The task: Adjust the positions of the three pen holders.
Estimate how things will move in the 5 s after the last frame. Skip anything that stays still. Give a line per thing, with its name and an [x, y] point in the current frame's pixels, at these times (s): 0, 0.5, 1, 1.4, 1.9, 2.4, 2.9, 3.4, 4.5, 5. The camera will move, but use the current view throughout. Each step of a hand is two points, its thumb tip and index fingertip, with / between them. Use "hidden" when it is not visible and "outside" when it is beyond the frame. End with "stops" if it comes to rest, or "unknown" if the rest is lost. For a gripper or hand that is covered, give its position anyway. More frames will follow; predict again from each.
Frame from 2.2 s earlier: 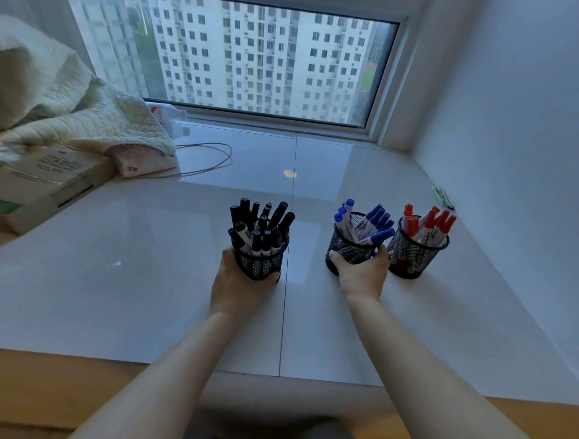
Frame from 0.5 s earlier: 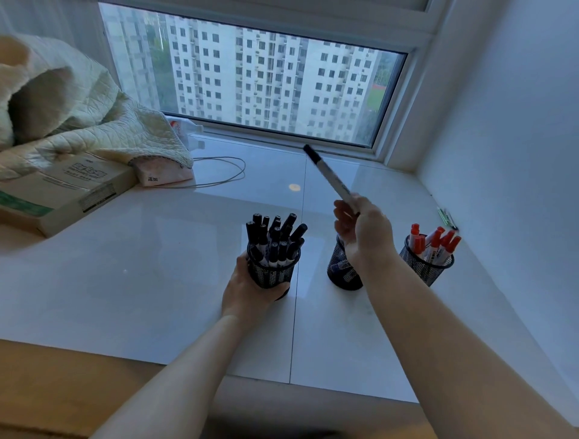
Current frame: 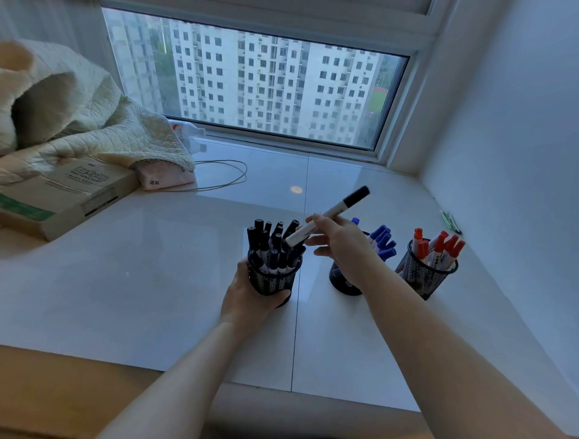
mesh pen holder with black markers: [274, 274] [273, 274] [273, 275] [271, 269] [258, 244] stops
mesh pen holder with blue markers: [347, 273] [347, 273] [347, 273] [347, 273] [359, 255] [358, 273] [345, 326] [344, 331] stops
black-capped marker: [327, 216] [298, 234] [298, 254] [292, 247] [275, 224] [277, 224] [277, 224] [277, 224] hidden hidden
blue-capped marker: hidden hidden hidden hidden hidden hidden [325, 300] [334, 308] [307, 250] [296, 236]
blue-capped marker: hidden hidden hidden hidden hidden hidden hidden hidden [400, 241] [425, 234]
left hand: [286, 291]/[258, 260] [287, 291]/[259, 259] [286, 291]/[260, 259] [283, 283]/[257, 258] [268, 257]/[241, 235] [262, 267]/[224, 240] [304, 305]/[301, 294] [338, 289]/[325, 286] [290, 213]/[289, 239] [311, 249]/[318, 241]
right hand: [313, 216]/[304, 221] [296, 225]/[302, 201] [300, 247]/[296, 232] [353, 277]/[385, 274] [334, 268]/[368, 254] [331, 285]/[364, 270] [316, 333]/[351, 304] [393, 277]/[401, 249] [428, 210]/[429, 223] [399, 245]/[403, 241]

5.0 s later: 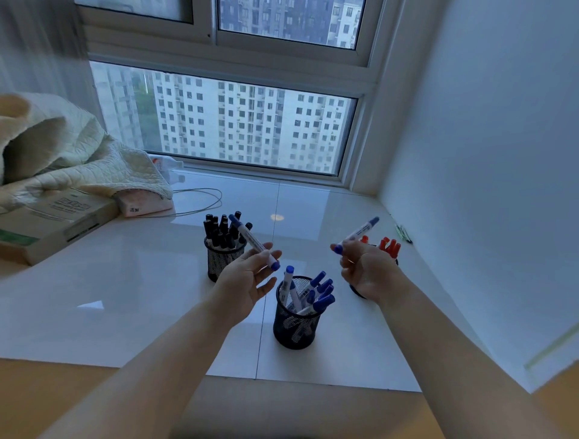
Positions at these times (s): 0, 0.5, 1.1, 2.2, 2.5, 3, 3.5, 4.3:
mesh pen holder with blue markers: [297, 318] [297, 318] [297, 318] [297, 318] [298, 317] [299, 317] [299, 316] [299, 281]
blue-capped marker: [254, 243] [265, 257] [274, 283] hidden hidden hidden hidden hidden
blue-capped marker: [356, 235] [322, 276] hidden hidden hidden hidden hidden hidden
blue-capped marker: [287, 285] [287, 285] [295, 291] [340, 219] [347, 233] [314, 257] [301, 286] [302, 251]
left hand: [267, 253]/[273, 246] [279, 267]/[282, 269] [279, 277]/[277, 279] [305, 302]/[275, 271] [314, 312]/[286, 276] [314, 308]/[289, 279] [314, 312]/[289, 279] [312, 275]/[288, 255]
right hand: [339, 246]/[341, 242] [319, 264]/[321, 255] [292, 275]/[288, 267] [341, 240]/[335, 235] [323, 244]/[317, 242] [312, 254]/[319, 234] [307, 267]/[302, 274] [360, 281]/[394, 278]

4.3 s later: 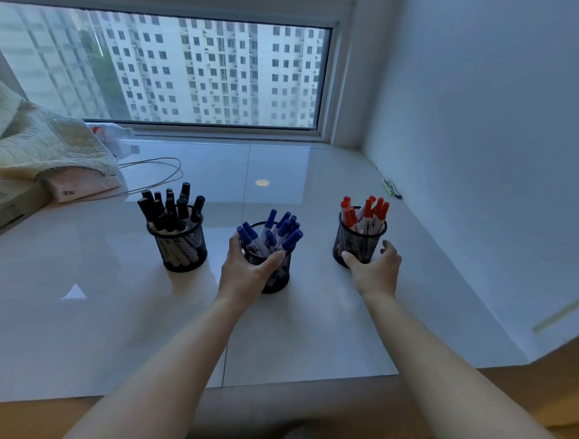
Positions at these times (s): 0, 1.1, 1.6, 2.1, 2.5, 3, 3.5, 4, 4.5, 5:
mesh pen holder with blue markers: [269, 262] [267, 241] stops
mesh pen holder with red markers: [357, 241] [327, 303] [291, 333] [277, 339] stops
blue-capped marker: [268, 225] [268, 211] [268, 211] [268, 211] hidden hidden hidden hidden hidden hidden
red-capped marker: hidden hidden hidden hidden [258, 283] [236, 260] [208, 208] [200, 218] [207, 244] [237, 277]
red-capped marker: hidden hidden hidden [299, 283] [293, 271] [303, 247] [368, 207] [355, 242] [316, 284] [309, 310]
left hand: [283, 252]/[255, 230] [269, 259]/[265, 257] [274, 287]/[263, 291] [275, 283]/[259, 287] [261, 273]/[254, 278] [228, 225]/[226, 228] [175, 227]/[189, 228] [220, 236]/[227, 229] [226, 239]/[240, 249] [241, 262]/[249, 276]
right hand: [343, 251]/[382, 242] [302, 308]/[338, 273] [258, 334]/[313, 297] [324, 293]/[342, 269] [293, 270]/[287, 261] [313, 222]/[311, 227] [357, 227]/[350, 223] [328, 251]/[324, 250] [314, 266]/[317, 267] [297, 293]/[298, 277]

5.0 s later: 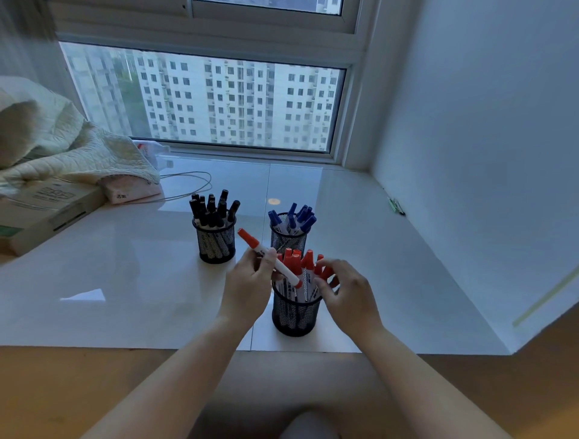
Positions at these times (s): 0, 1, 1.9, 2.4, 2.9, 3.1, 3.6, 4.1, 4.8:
mesh pen holder with red markers: [296, 308] [296, 308] [304, 300] [304, 298] [303, 299] [303, 299] [303, 298] [330, 293] [348, 256]
red-capped marker: [270, 258] [283, 288] hidden hidden hidden hidden hidden hidden hidden
red-capped marker: hidden [300, 261] [343, 207] [368, 222] [325, 248] [318, 257] [310, 270] hidden hidden
left hand: [273, 247]/[279, 258] [284, 279]/[285, 273] [323, 290]/[291, 256] [323, 290]/[290, 255] [323, 290]/[291, 255] [322, 290]/[291, 255] [322, 291]/[290, 254] [320, 280]/[319, 261] [318, 301]/[312, 276]
right hand: [314, 276]/[315, 264] [293, 254]/[293, 248] [370, 215]/[365, 219] [344, 228]/[335, 231] [315, 251]/[315, 248] [315, 247]/[318, 237] [315, 242]/[306, 252] [313, 304]/[333, 270] [333, 260]/[356, 240]

